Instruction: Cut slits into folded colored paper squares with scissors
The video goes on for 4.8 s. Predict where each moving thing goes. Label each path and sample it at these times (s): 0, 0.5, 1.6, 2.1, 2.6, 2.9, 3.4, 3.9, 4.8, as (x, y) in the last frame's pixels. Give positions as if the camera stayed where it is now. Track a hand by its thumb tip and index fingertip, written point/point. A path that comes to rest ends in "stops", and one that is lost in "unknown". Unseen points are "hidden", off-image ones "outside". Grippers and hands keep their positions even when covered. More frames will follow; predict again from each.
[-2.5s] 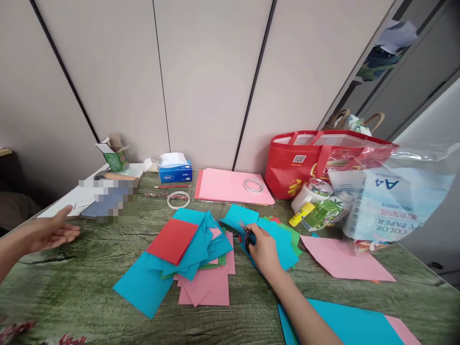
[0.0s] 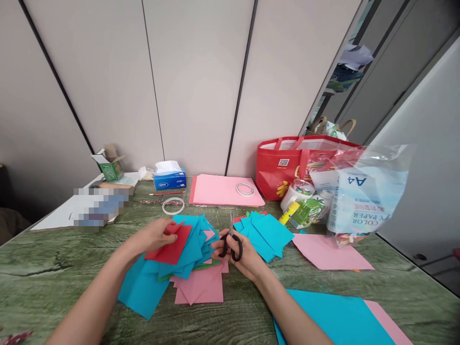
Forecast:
black-handled scissors: (231, 241) (266, 241) (249, 233) (248, 236) (251, 236) (238, 240) (217, 253) stops
folded red paper sheet: (214, 240) (244, 236) (213, 239) (211, 226) (210, 217) (188, 211) (185, 211) (193, 219) (193, 221)
right hand: (230, 237)/(224, 236) (258, 226)/(240, 224) (237, 231)/(239, 225) (233, 232)/(241, 228) (237, 231)/(243, 228) (223, 243)/(227, 231) (210, 269)/(207, 256) (212, 262)/(207, 250) (212, 270)/(208, 250)

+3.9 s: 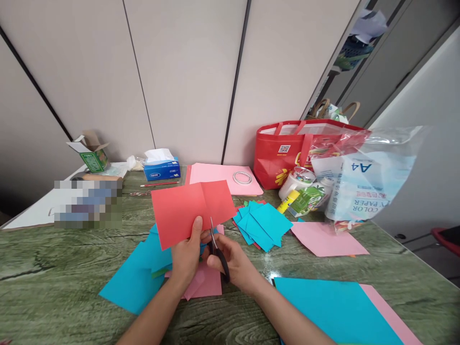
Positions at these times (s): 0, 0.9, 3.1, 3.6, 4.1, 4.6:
folded red paper sheet: (187, 213) (187, 214) hidden (193, 219) stops
right hand: (208, 261)/(202, 246) (208, 270)/(204, 246) (204, 262)/(208, 255) (207, 261)/(214, 241) stops

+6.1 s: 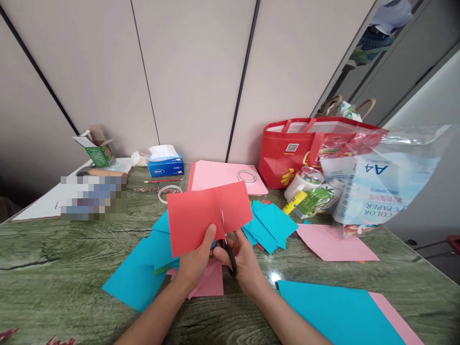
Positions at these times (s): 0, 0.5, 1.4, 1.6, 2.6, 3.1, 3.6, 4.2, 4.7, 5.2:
black-handled scissors: (226, 244) (226, 244) (226, 244) (226, 244) (226, 243) (225, 242) (259, 235) (252, 227) (254, 231) (218, 248)
folded red paper sheet: (201, 219) (201, 219) (202, 220) (202, 220) (201, 220) (196, 221) (204, 237) (216, 260) (209, 220) (177, 207)
right hand: (212, 256)/(222, 224) (212, 255)/(222, 224) (213, 252)/(221, 225) (213, 251)/(221, 225) (214, 251)/(220, 227) (215, 250)/(216, 228) (259, 239)/(244, 231) (237, 227)/(235, 218) (241, 222)/(245, 213) (212, 264)/(209, 249)

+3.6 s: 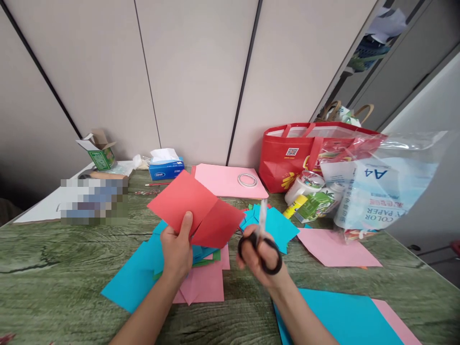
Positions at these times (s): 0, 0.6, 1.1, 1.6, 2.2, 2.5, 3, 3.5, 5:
black-handled scissors: (260, 240) (252, 231) (255, 235) (218, 252) (224, 251) stops
folded red paper sheet: (205, 241) (217, 265) (210, 224) (178, 210) (186, 215) (189, 217) (189, 217) (189, 218) hidden
right hand: (260, 244)/(245, 235) (238, 231)/(236, 222) (242, 226)/(246, 217) (212, 269)/(209, 253) (217, 265)/(213, 249) (217, 264)/(212, 248) (215, 267)/(212, 248) (214, 275)/(212, 249) (215, 261)/(214, 251)

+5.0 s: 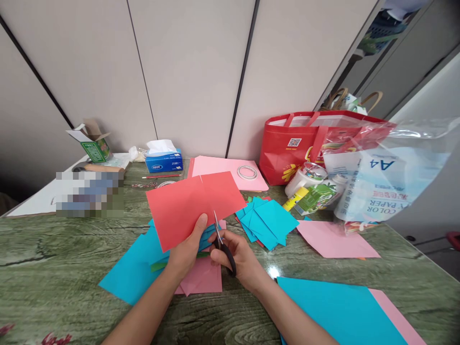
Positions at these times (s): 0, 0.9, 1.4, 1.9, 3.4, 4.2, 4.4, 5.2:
black-handled scissors: (221, 243) (221, 243) (222, 242) (222, 241) (224, 239) (224, 238) (224, 238) (228, 236)
right hand: (211, 254)/(211, 245) (212, 254)/(211, 242) (211, 252)/(211, 239) (212, 251)/(213, 240) (212, 251)/(215, 234) (214, 248)/(217, 239) (213, 247)/(217, 239) (216, 246)/(219, 226)

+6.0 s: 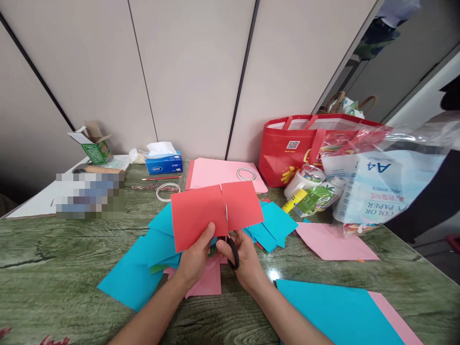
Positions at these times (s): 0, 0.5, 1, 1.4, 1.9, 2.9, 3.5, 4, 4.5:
black-handled scissors: (229, 238) (241, 230) (228, 240) (230, 245) (229, 245) (248, 228) (273, 230) (250, 226) (251, 226)
folded red paper sheet: (201, 218) (197, 217) (198, 218) (199, 218) (198, 218) (213, 213) (255, 214) stops
small red paper offcut: (244, 205) (262, 212) (262, 212) (262, 212) (262, 212) (262, 212) hidden hidden hidden
folded blue paper sheet: (162, 221) (162, 221) (162, 221) (162, 221) (162, 221) (162, 221) (169, 219) (177, 221) (217, 217)
right hand: (218, 245)/(220, 228) (231, 226)/(230, 225) (215, 246)/(220, 231) (214, 250)/(219, 234) (213, 249)/(217, 235) (236, 225)/(241, 221) (265, 220)/(270, 219) (240, 220)/(243, 218) (241, 221)/(246, 218)

